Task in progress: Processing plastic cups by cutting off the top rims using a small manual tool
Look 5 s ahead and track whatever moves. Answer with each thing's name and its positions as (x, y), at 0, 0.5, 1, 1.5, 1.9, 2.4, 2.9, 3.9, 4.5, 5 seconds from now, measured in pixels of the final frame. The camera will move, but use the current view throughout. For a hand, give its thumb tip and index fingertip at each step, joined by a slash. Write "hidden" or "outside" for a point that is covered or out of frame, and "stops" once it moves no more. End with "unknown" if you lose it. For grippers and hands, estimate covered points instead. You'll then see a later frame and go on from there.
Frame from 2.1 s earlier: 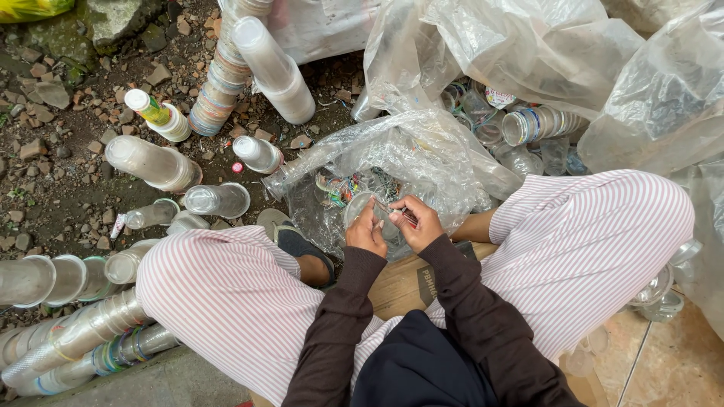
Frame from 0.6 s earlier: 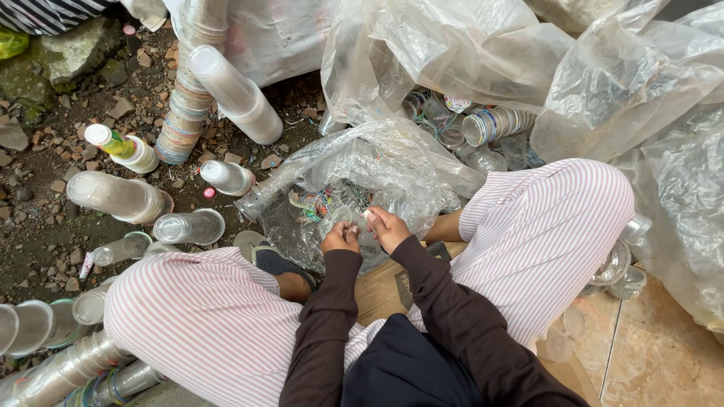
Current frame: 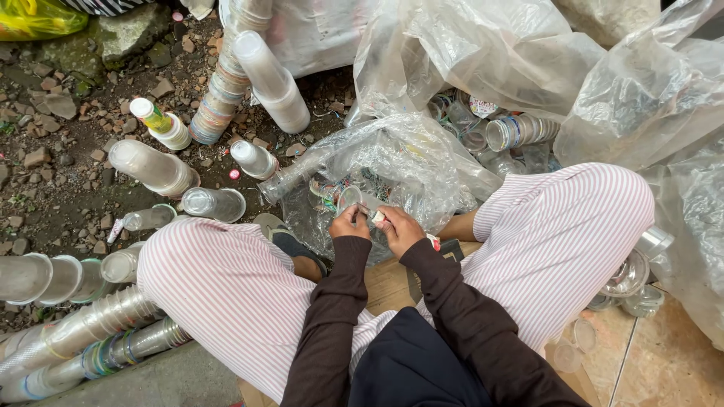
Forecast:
clear plastic cup: (356, 203) (360, 207) (357, 211) (355, 208) (350, 206) (356, 213) (344, 207) (352, 209) (335, 195) (342, 196)
red, white and black utility knife: (382, 220) (381, 217) (380, 220) (381, 205) (382, 223) (377, 214) (377, 217) (381, 197) (369, 209) (370, 209)
left hand: (362, 213)/(365, 209) (363, 214)/(365, 211) (362, 213)/(364, 213) (364, 213)/(367, 216) (359, 214)/(362, 217) (364, 221)/(365, 221) (352, 209)/(350, 208) (364, 219)/(364, 220) (352, 206)/(351, 206) (354, 203)/(350, 201)
right hand: (377, 223)/(376, 211) (376, 218)/(377, 209) (376, 215)/(374, 209) (380, 203)/(375, 200) (376, 226)/(376, 215) (375, 217)/(376, 206) (375, 218)/(369, 211) (376, 194)/(371, 195) (365, 206)/(355, 186) (366, 206)/(357, 184)

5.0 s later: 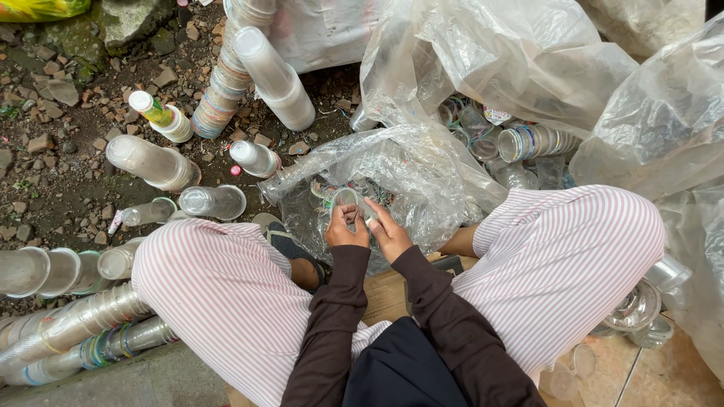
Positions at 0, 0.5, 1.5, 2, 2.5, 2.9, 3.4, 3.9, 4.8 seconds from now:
clear plastic cup: (348, 207) (355, 205) (340, 200) (364, 200) (361, 202) (350, 203) (366, 206) (379, 206) (95, 332)
red, white and black utility knife: (376, 224) (386, 212) (375, 228) (403, 212) (397, 216) (380, 220) (399, 206) (422, 205) (471, 229)
left hand: (361, 214)/(356, 212) (363, 215)/(361, 217) (357, 217)/(357, 216) (375, 215)/(375, 223) (364, 217)/(367, 206) (358, 215)/(362, 215) (374, 226)/(381, 224) (342, 232)/(343, 202) (85, 333)/(40, 337)
right hand: (372, 221)/(364, 198) (383, 209)/(372, 188) (371, 226)/(366, 197) (388, 206)/(390, 193) (378, 214)/(385, 202) (374, 223)/(377, 214) (386, 200)/(390, 203) (400, 206)/(409, 205) (503, 187)/(482, 186)

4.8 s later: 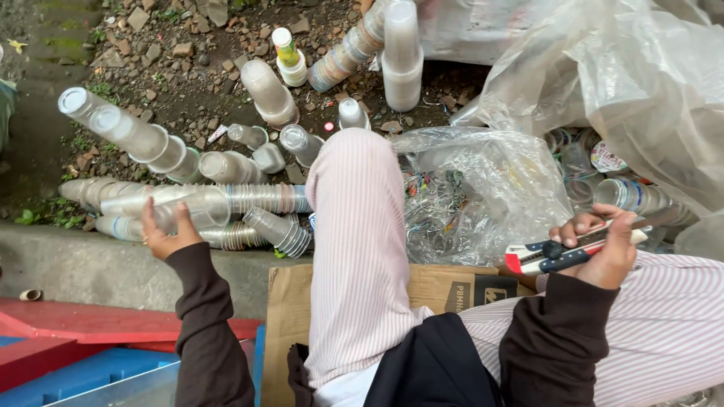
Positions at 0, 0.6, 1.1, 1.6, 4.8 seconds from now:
clear plastic cup: (190, 209) (264, 208) (274, 179) (318, 202) hidden
red, white and black utility knife: (571, 249) outside outside outside (654, 144)
left hand: (183, 207)/(152, 195) (245, 206)/(242, 206) (280, 169)/(257, 167) (332, 172)/(320, 161) unknown
right hand: (633, 217)/(603, 210) outside outside outside (613, 143)/(601, 124)

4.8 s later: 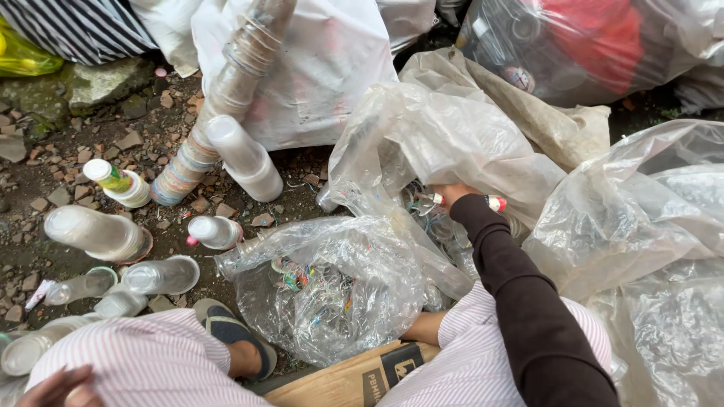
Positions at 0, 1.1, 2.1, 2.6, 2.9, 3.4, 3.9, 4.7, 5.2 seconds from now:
red, white and black utility knife: (475, 202) (353, 341) (350, 392) outside outside (316, 369) (331, 358) (323, 362) (328, 363)
plastic cup with printed film lid: hidden (278, 380) (261, 343) (270, 352) (269, 357) (260, 354) (263, 351) (268, 350) (277, 337)
right hand: (447, 207)/(433, 191) (323, 351)/(334, 347) (318, 356)/(322, 363) (319, 364)/(325, 373) (315, 369)/(319, 375) (311, 376)/(321, 369) (324, 361)/(335, 357) (311, 366)/(326, 355) (316, 365)/(310, 331)

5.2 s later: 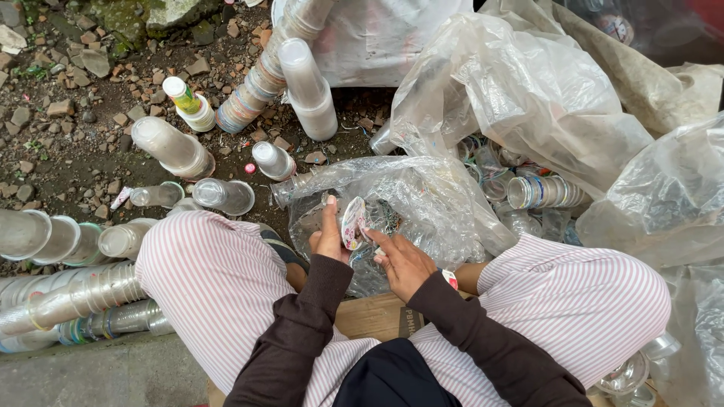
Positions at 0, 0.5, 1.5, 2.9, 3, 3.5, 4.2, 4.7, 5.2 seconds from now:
red, white and black utility knife: (387, 256) (409, 273) (388, 248) (389, 243) (389, 242) (387, 248) (399, 248) (410, 278) (404, 243)
plastic cup with printed film lid: (346, 223) (355, 206) (354, 211) (357, 210) (357, 208) (357, 209) (351, 217) stops
left hand: (336, 200)/(343, 221) (330, 211)/(340, 223) (362, 236)/(358, 246) (362, 231)/(358, 249) (360, 231)/(358, 249) (355, 230)/(360, 246) (358, 232)/(353, 249) (357, 227)/(352, 231) (348, 237)/(341, 239)
right hand: (376, 255)/(372, 226) (395, 238)/(382, 223) (376, 249)/(375, 221) (381, 244)/(374, 220) (384, 240)/(375, 218) (377, 247)/(371, 218) (397, 240)/(386, 224) (394, 242)/(378, 229) (403, 238)/(392, 220)

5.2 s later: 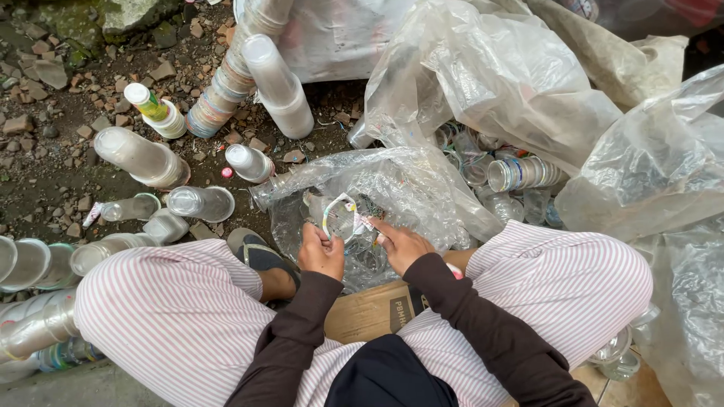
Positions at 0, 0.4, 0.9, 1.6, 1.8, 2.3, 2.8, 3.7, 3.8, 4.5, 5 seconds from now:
red, white and black utility knife: (387, 241) (386, 236) (373, 255) (374, 244) (394, 225) (375, 247) (377, 235) (390, 270) (390, 273) (391, 227) (404, 227)
plastic cup with printed film lid: (336, 218) (325, 223) (334, 221) (335, 219) (335, 226) (339, 225) (342, 226) (353, 225) (355, 226) (345, 219) (367, 217)
left hand: (331, 240)/(323, 242) (323, 243)/(314, 247) (339, 243)/(332, 246) (338, 239)/(334, 248) (334, 246)/(329, 252) (341, 246)/(332, 255) (339, 245)/(333, 254) (350, 248)/(349, 247) (355, 248)/(354, 252) (338, 232)/(335, 243) (357, 233)/(343, 215)
right hand: (386, 236)/(373, 219) (381, 239)/(379, 208) (366, 255)/(355, 233) (369, 242)/(356, 224) (387, 222)/(379, 203) (368, 249)/(360, 221) (373, 233)/(361, 210) (368, 245)/(375, 256) (366, 249)/(377, 258) (384, 244)/(383, 235) (386, 222)/(388, 231)

